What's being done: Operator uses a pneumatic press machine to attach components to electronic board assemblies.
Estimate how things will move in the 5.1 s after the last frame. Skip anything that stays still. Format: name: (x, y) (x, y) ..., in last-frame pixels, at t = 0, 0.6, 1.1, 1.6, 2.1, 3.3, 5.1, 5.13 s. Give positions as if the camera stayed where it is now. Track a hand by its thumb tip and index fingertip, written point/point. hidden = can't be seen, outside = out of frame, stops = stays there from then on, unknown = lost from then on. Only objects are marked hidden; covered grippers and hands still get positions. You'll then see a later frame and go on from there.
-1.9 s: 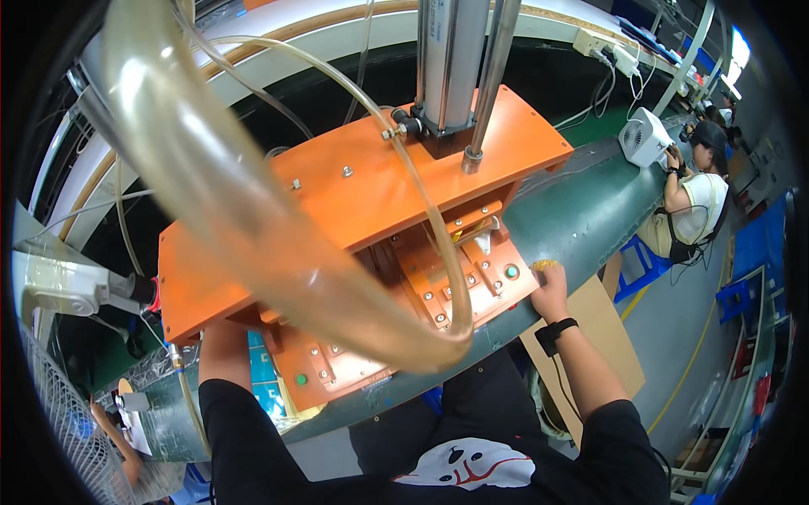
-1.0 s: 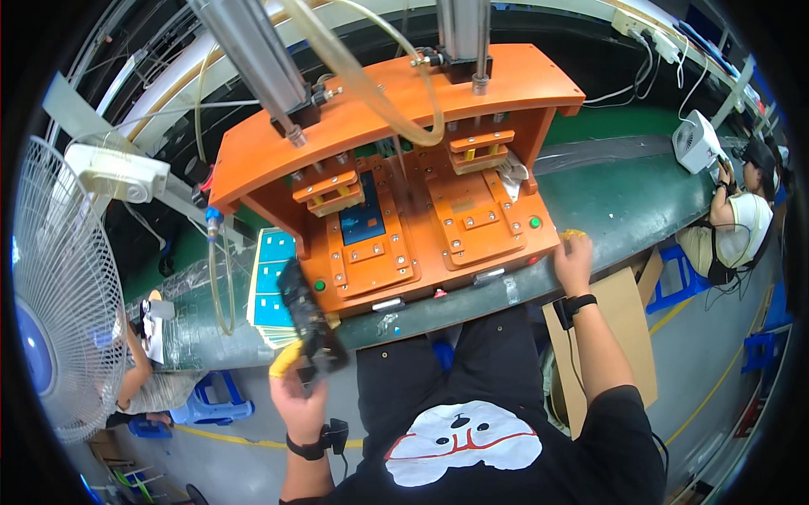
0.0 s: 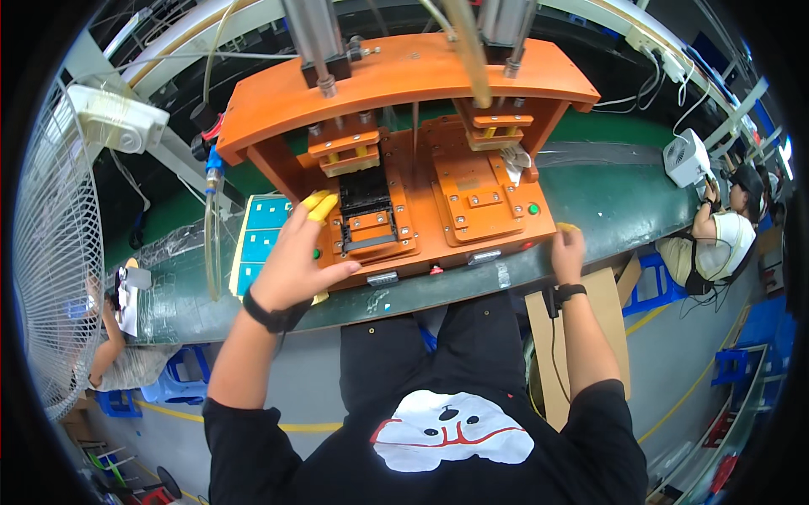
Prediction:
blue adhesive film: (250, 276) (250, 276) (270, 287) (191, 296) (351, 294) (348, 202) (391, 196) (391, 196)
left hand: (350, 265)/(333, 209) (297, 297)/(282, 273) (288, 301)/(278, 291) (180, 302)/(177, 294) (316, 265)/(319, 244) (326, 177)/(328, 160) (278, 173)/(277, 171) (283, 168)/(280, 164)
right hand: (560, 232)/(561, 229) (368, 336)/(362, 321) (307, 325)/(314, 308) (315, 347)/(312, 327) (418, 235)/(408, 220) (545, 183)/(543, 186) (565, 239)/(566, 242) (565, 239)/(566, 242)

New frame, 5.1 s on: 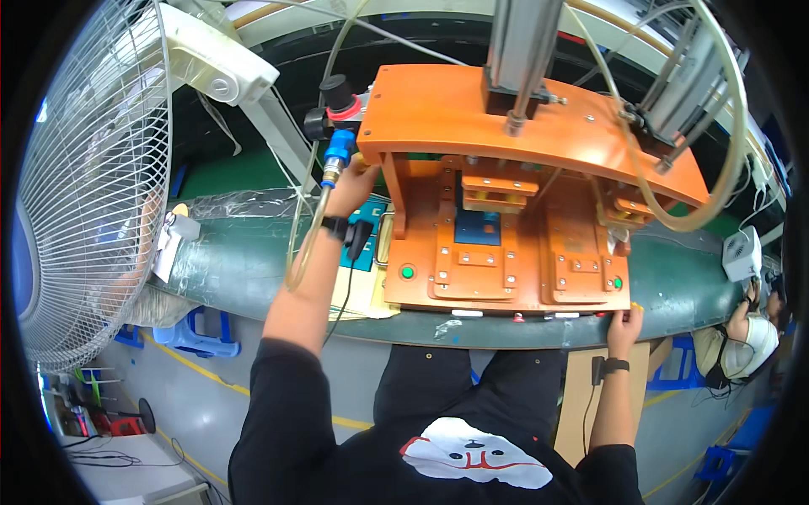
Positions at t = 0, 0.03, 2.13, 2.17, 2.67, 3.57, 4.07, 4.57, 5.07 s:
black plastic frame: hidden hidden (470, 252) (474, 247) (482, 240) (469, 249) stops
blue adhesive film: (359, 256) (359, 256) (359, 256) (359, 256) (359, 256) (359, 256) (329, 260) (310, 247) (263, 328)
left hand: (368, 169)/(367, 166) (373, 165)/(370, 159) (432, 308)/(442, 298) (436, 295)/(446, 283) (455, 306)/(475, 244) (368, 273)/(356, 255) (360, 269)/(350, 264) (291, 223)/(289, 228) (242, 326)/(244, 325)
right hand: (621, 307)/(621, 310) (621, 307)/(621, 309) (614, 299)/(614, 302) (613, 299)/(613, 302) (613, 301)/(613, 303) (616, 309)/(613, 306) (430, 364)/(426, 350) (363, 335)/(363, 313) (452, 320)/(461, 293)

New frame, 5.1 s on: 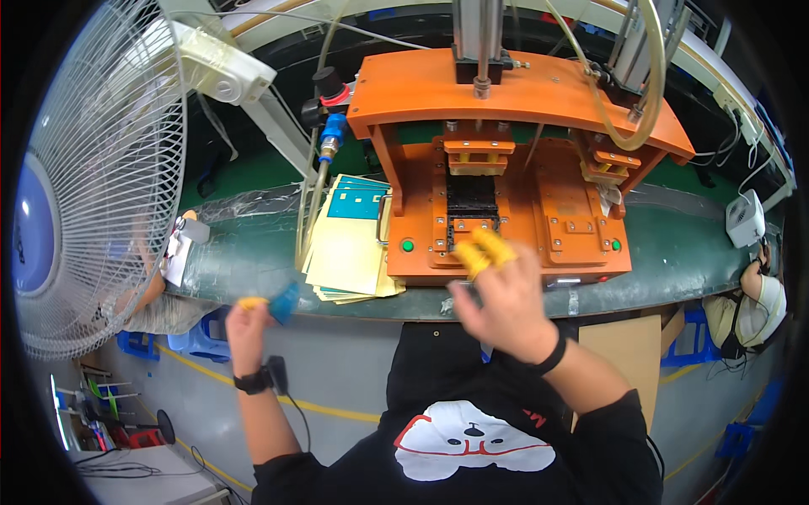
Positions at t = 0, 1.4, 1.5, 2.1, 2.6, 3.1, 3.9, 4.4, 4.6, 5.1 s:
black plastic frame: (473, 206) (644, 198) (639, 186) hidden hidden hidden hidden hidden hidden hidden
black plastic frame: hidden hidden hidden hidden (672, 213) (543, 271) (472, 205) (479, 214) stops
blue adhesive film: (283, 303) (456, 190) (455, 191) (471, 190) (471, 190) (471, 190) hidden hidden hidden hidden
blue adhesive film: (355, 203) (355, 203) (355, 203) (355, 203) (355, 203) (355, 203) (354, 229) (322, 254) (333, 252) (368, 291)
yellow backing sheet: (348, 242) (348, 242) (348, 242) (348, 242) (348, 242) (348, 242) (342, 252) (324, 281) (336, 280) (383, 323)
left hand: (263, 306)/(265, 305) (436, 166)/(437, 145) (434, 167)/(436, 147) (451, 199)/(444, 182) (419, 245)/(412, 223) (376, 274)/(365, 258) (339, 284)/(335, 284) (326, 315)/(321, 309) (344, 321)/(341, 313) (414, 374)/(408, 347)
right hand: (462, 282)/(469, 254) (661, 228)/(653, 222) (652, 206)/(644, 203) (611, 166)/(619, 154) (698, 225)/(693, 218) (570, 365)/(578, 345) (476, 253)/(485, 223) (425, 309)/(422, 272) (398, 294)/(406, 254) (398, 310)/(395, 312)

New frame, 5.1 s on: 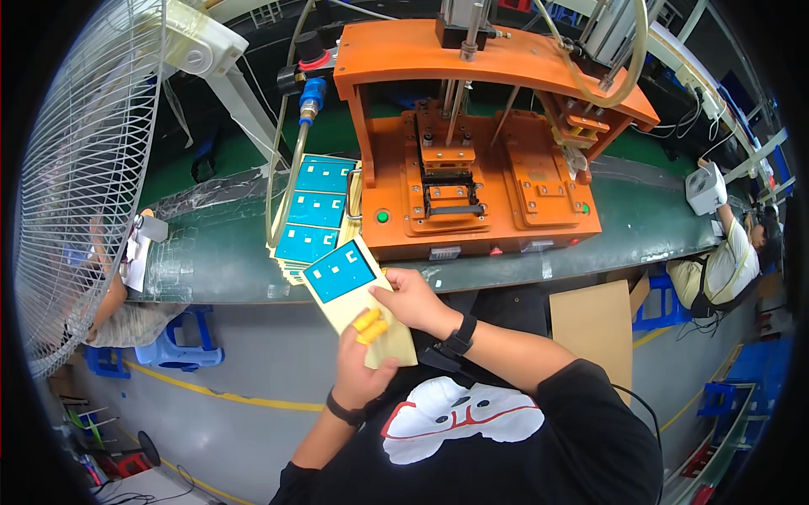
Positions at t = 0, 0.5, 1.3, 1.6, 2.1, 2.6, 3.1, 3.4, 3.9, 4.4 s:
black plastic frame: (449, 193) (449, 193) (449, 193) (449, 193) (449, 193) (558, 210) (615, 173) hidden hidden hidden
blue adhesive film: (339, 271) (375, 300) (486, 327) (459, 323) (435, 299) (449, 205) (425, 167) (454, 161) stops
yellow backing sheet: (359, 303) (418, 328) (552, 406) (547, 396) hidden hidden hidden hidden hidden hidden
left hand: (396, 353)/(387, 326) (375, 327)/(369, 312) (463, 336)/(469, 327) (438, 334)/(441, 324) (413, 313)/(417, 305) (405, 174)/(407, 162) (374, 146)/(377, 131) (364, 121)/(378, 123) (360, 141)/(360, 139) (407, 139)/(404, 111)
right hand: (370, 290)/(367, 292) (423, 326)/(429, 323) (549, 420)/(545, 417) (551, 401)/(545, 401) (477, 262)/(483, 222) (627, 221)/(630, 211) (631, 200)/(625, 199) (591, 139)/(591, 144) (558, 126)/(559, 124) (590, 135)/(589, 130)

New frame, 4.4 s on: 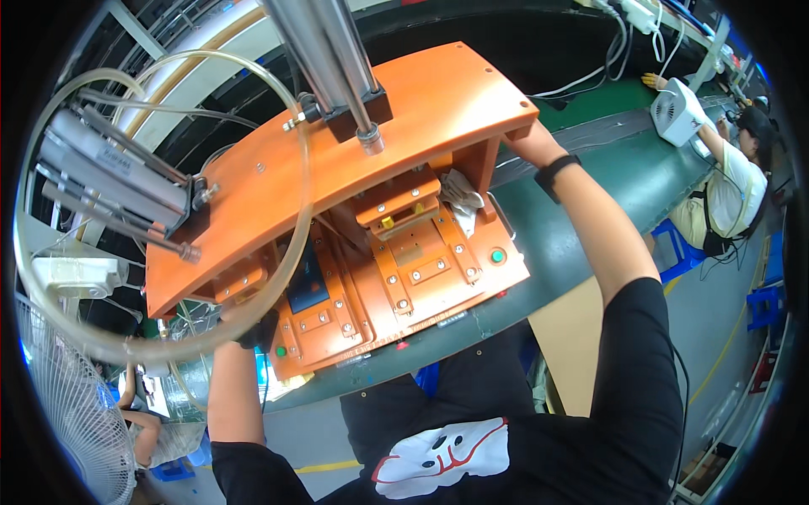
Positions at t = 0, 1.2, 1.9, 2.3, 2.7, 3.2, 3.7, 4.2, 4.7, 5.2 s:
black plastic frame: hidden (293, 316) (291, 333) (291, 333) (291, 333) (291, 333) (298, 339) (580, 176) hidden hidden
blue adhesive film: (306, 283) hidden hidden hidden hidden hidden hidden (565, 164) hidden hidden
blue adhesive film: (255, 376) (255, 376) (255, 376) (257, 372) (232, 357) (259, 426) (310, 381) (303, 305) (302, 294) (302, 294)
left hand: (274, 264)/(258, 239) (291, 383)/(277, 373) (281, 378)/(275, 373) (279, 375)/(275, 374) (209, 349)/(215, 354) (235, 425)/(241, 424) (270, 355)/(270, 341) (269, 277)/(267, 262) (259, 280)/(257, 269) (314, 314)/(309, 300)
right hand: (486, 132)/(485, 124) (337, 346)/(322, 327) (307, 413)/(279, 394) (302, 408)/(290, 385) (309, 406)/(301, 390) (329, 396)/(312, 383) (353, 365)/(351, 355) (616, 208)/(606, 204) (493, 113)/(499, 108) (454, 121)/(450, 114)

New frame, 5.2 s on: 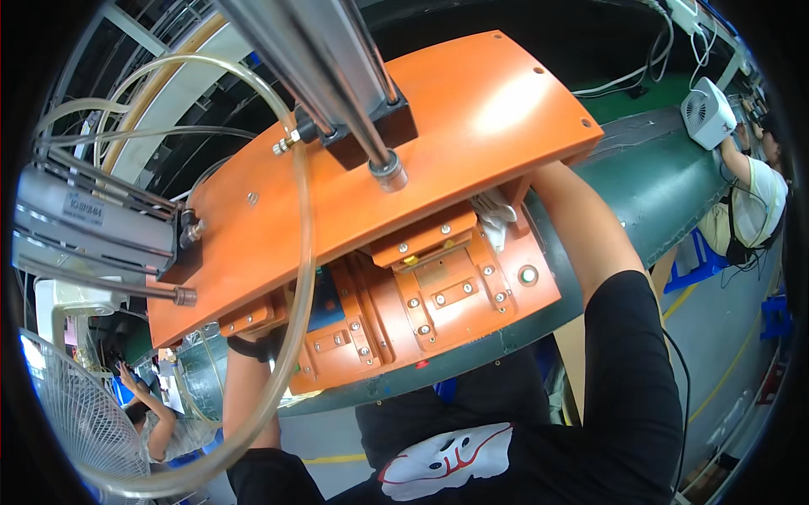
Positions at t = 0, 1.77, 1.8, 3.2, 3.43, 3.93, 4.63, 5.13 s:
black plastic frame: hidden (312, 331) (313, 329) (322, 348) (322, 348) (322, 348) (437, 366) (633, 243)
blue adhesive film: (324, 300) hidden hidden hidden hidden hidden (387, 326) (623, 222)
blue adhesive film: (262, 347) (262, 347) (262, 347) (256, 333) (217, 337) (269, 449) (321, 354) (318, 270)
left hand: (335, 324)/(330, 308) (302, 347)/(281, 339) (302, 346)/(281, 339) (234, 338)/(237, 334) (203, 348)/(203, 346) (259, 451)/(245, 435) (289, 314)/(278, 294) (280, 248)/(274, 234)
right hand: (491, 118)/(487, 108) (354, 361)/(337, 327) (355, 360)/(337, 325) (301, 416)/(290, 384) (304, 411)/(294, 387) (334, 424)/(316, 416) (550, 346)/(546, 323) (658, 300)/(651, 295)

